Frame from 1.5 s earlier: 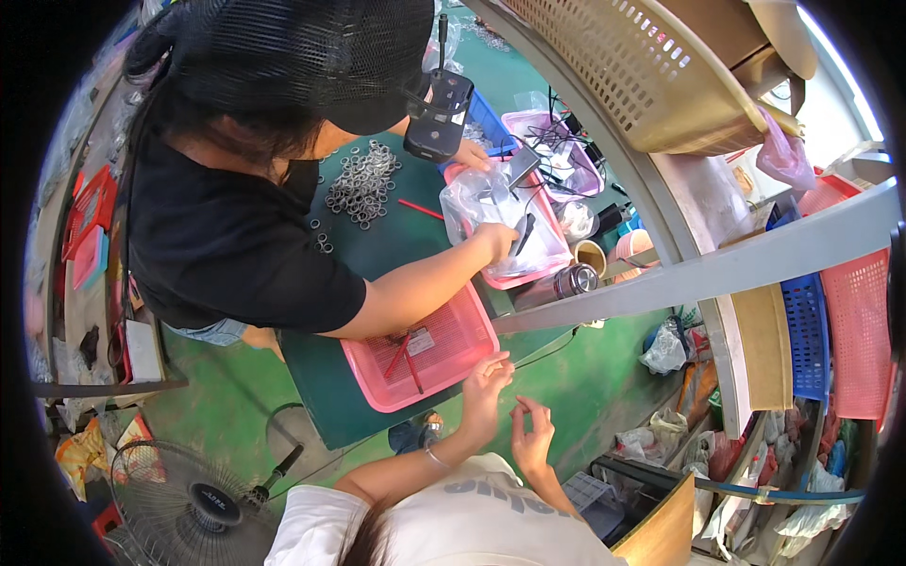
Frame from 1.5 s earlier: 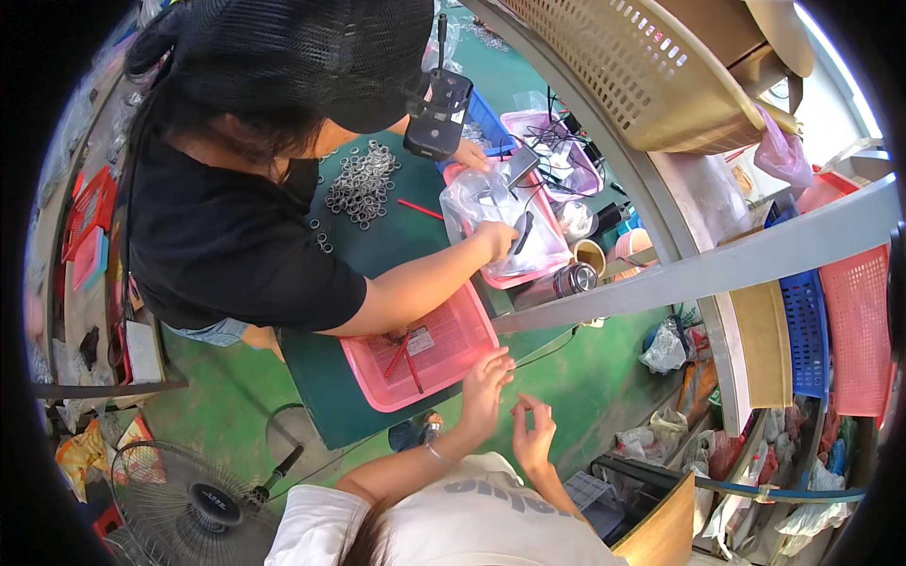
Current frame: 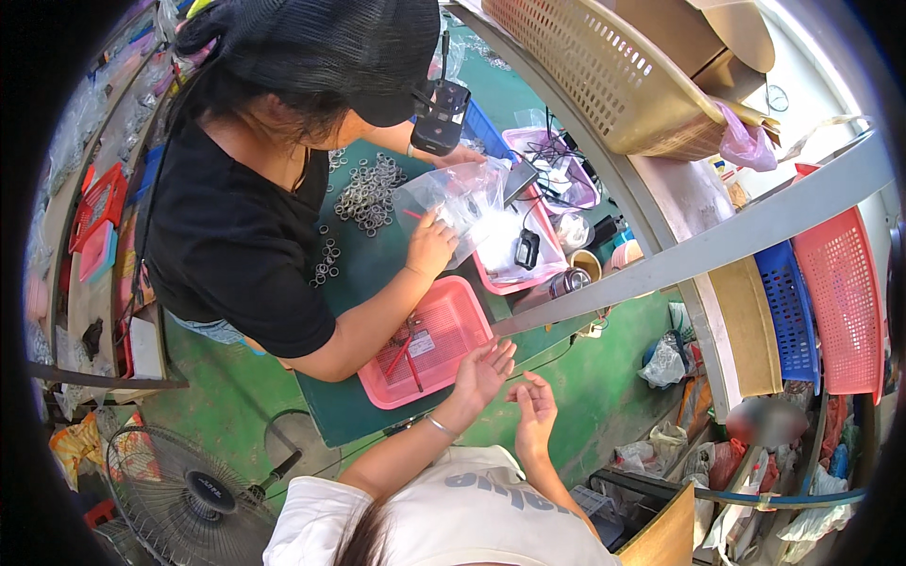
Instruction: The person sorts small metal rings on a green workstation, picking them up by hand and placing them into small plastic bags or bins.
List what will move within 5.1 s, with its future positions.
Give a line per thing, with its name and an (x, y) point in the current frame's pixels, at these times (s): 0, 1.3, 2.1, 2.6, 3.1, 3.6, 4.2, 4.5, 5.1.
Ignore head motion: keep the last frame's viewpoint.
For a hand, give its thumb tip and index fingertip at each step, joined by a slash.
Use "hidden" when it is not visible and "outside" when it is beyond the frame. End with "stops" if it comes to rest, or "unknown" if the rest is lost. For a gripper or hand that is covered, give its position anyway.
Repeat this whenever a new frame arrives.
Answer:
white paper bandage wrapper: hidden hidden hidden hidden hidden (491, 266) (491, 266) (435, 368) (401, 440)
left hand: (488, 346)/(497, 337) (514, 364)/(521, 350) (492, 365)/(497, 353) (489, 367)/(494, 355) (482, 364)/(487, 352) (450, 341)/(452, 332) (435, 357)/(440, 344) (424, 369)/(433, 360) (386, 459)/(385, 448)
right hand: (521, 386)/(524, 373) (532, 394)/(532, 389) (518, 395)/(525, 390) (518, 395)/(523, 390) (519, 392)/(527, 386) (514, 395)/(519, 386) (507, 398)/(507, 388) unknown

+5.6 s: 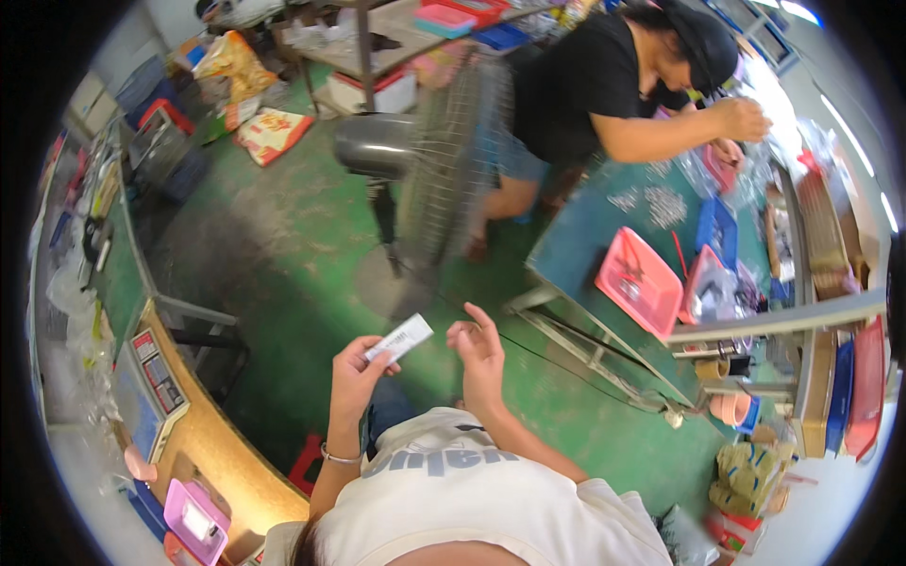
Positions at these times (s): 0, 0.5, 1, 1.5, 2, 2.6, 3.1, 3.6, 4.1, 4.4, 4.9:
white paper bandage wrapper: (399, 340) (229, 236) (210, 125) (217, 57) (263, 12) outside outside outside stops
left hand: (392, 351)/(392, 340) (218, 247)/(220, 244) (209, 127)/(209, 128) (212, 56)/(214, 56) (258, 5)/(260, 8) outside outside outside stops
right hand: (460, 332)/(466, 303) (234, 222)/(245, 199) (215, 121)/(215, 108) (215, 53)/(218, 45) (259, 4)/outside outside outside outside outside outside outside

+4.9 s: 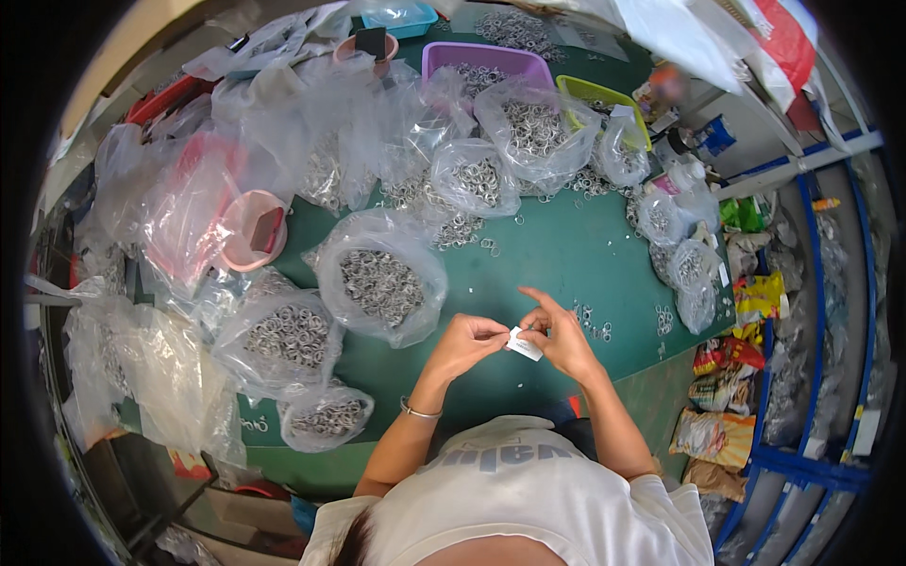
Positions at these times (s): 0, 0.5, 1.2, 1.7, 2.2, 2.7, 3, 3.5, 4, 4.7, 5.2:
white paper bandage wrapper: (525, 344) (560, 329) (619, 363) (631, 338) (618, 325) (608, 301) (600, 295) (607, 304) (596, 307) (617, 301) (610, 296)
left hand: (507, 335)/(511, 333) (546, 324)/(547, 322) (609, 365)/(605, 360) (629, 351)/(632, 348) (623, 336)/(628, 335) (593, 311)/(591, 307) (571, 300)/(570, 296) (601, 316)/(607, 293) (602, 319)/(600, 300) (605, 311)/(603, 299) (577, 286)/(580, 284)
right hand: (522, 336)/(521, 290) (556, 325)/(550, 286) (618, 359)/(623, 332) (633, 347)/(640, 326) (625, 330)/(635, 310) (620, 304)/(633, 285) (627, 292)/(635, 276) (615, 303)/(610, 283) (609, 294)/(601, 278) (612, 298)/(609, 278) (619, 291)/(616, 278)

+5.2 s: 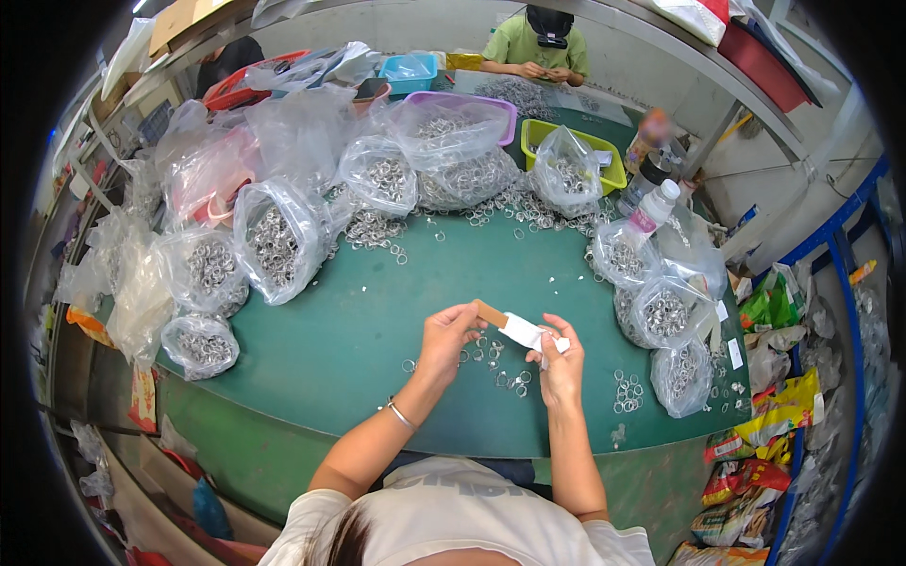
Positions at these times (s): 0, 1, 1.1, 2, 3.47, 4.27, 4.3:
white paper bandage wrapper: (532, 335) (562, 384) (627, 402) hidden hidden hidden hidden
tan adhesive bandage: (494, 316) (357, 332) (370, 329) (467, 315) (567, 338) (699, 335) (701, 336)
white bandage backing strip: hidden hidden hidden hidden (558, 339) (689, 242) (690, 236)
left hand: (473, 303)/(483, 306) (355, 333)/(362, 327) (366, 330)/(374, 324) (463, 312)/(469, 312) (553, 351)/(555, 330) (688, 242)/(685, 246) (682, 237)/(680, 240)
right hand: (544, 329)/(545, 315) (578, 337)/(552, 345) (650, 364)/(625, 375) (741, 252)/(714, 258) (571, 341)/(623, 300) (702, 337)/(745, 330) (703, 336)/(746, 329)

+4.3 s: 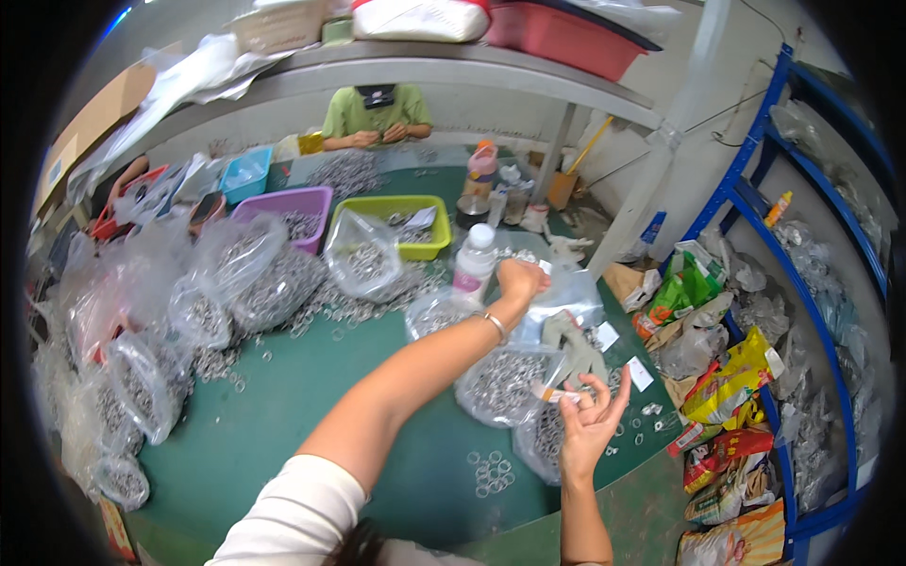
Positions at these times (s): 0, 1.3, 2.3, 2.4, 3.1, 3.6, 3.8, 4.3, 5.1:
tan adhesive bandage: (561, 396) (540, 354) (409, 333) (400, 358) (321, 472) (319, 479) (321, 475) (319, 483) (316, 486)
white bandage backing strip: hidden hidden (416, 322) (407, 347) (326, 461) (322, 469) (323, 467) (322, 473) (321, 479)
left hand: (535, 272)/(534, 275) (534, 357)/(534, 352) (404, 343)/(417, 338) (391, 372)/(405, 362) (314, 483)/(324, 465) (310, 495)/(321, 475) (309, 493)/(326, 476) (310, 489)/(322, 480) (304, 491)/(315, 481)
right hand: (561, 398)/(627, 365) (546, 359)/(609, 318) (537, 289)/(504, 268) (507, 361)/(462, 344) (349, 506)/(323, 473) (337, 506)/(321, 476) (338, 507)/(320, 477) (329, 515)/(317, 482) (327, 517)/(313, 483)

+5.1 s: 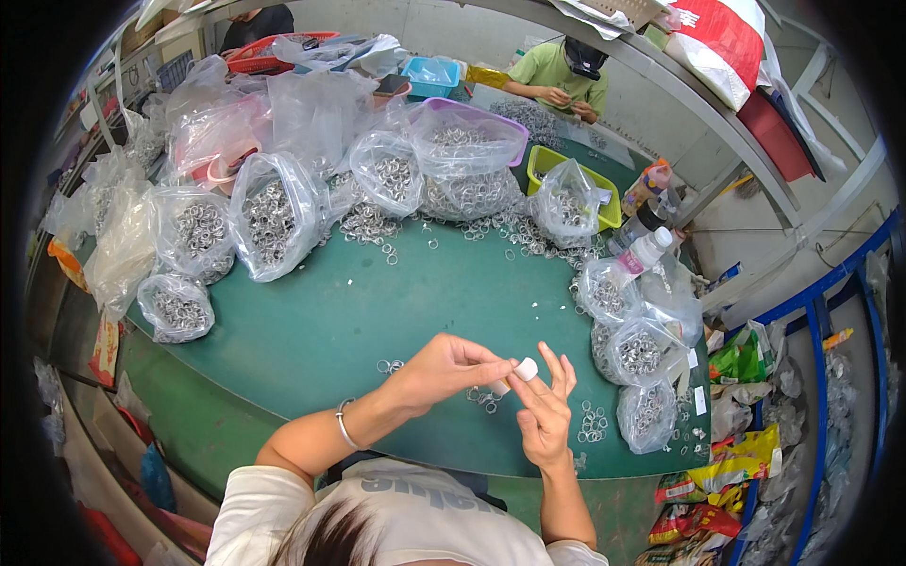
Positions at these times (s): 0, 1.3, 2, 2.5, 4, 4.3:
white bandage backing strip: (527, 369) hidden (511, 380) (505, 384) hidden hidden
left hand: (503, 377)/(511, 371) (501, 374)/(525, 374) (508, 381)/(511, 383) (501, 376)/(510, 385) (426, 352)/(432, 385) (486, 298)/(491, 297)
right hand: (518, 407)/(505, 373) (521, 384)/(518, 366) (517, 369)/(516, 358) (508, 380)/(507, 371) (435, 446)/(439, 417) (503, 345)/(502, 325)

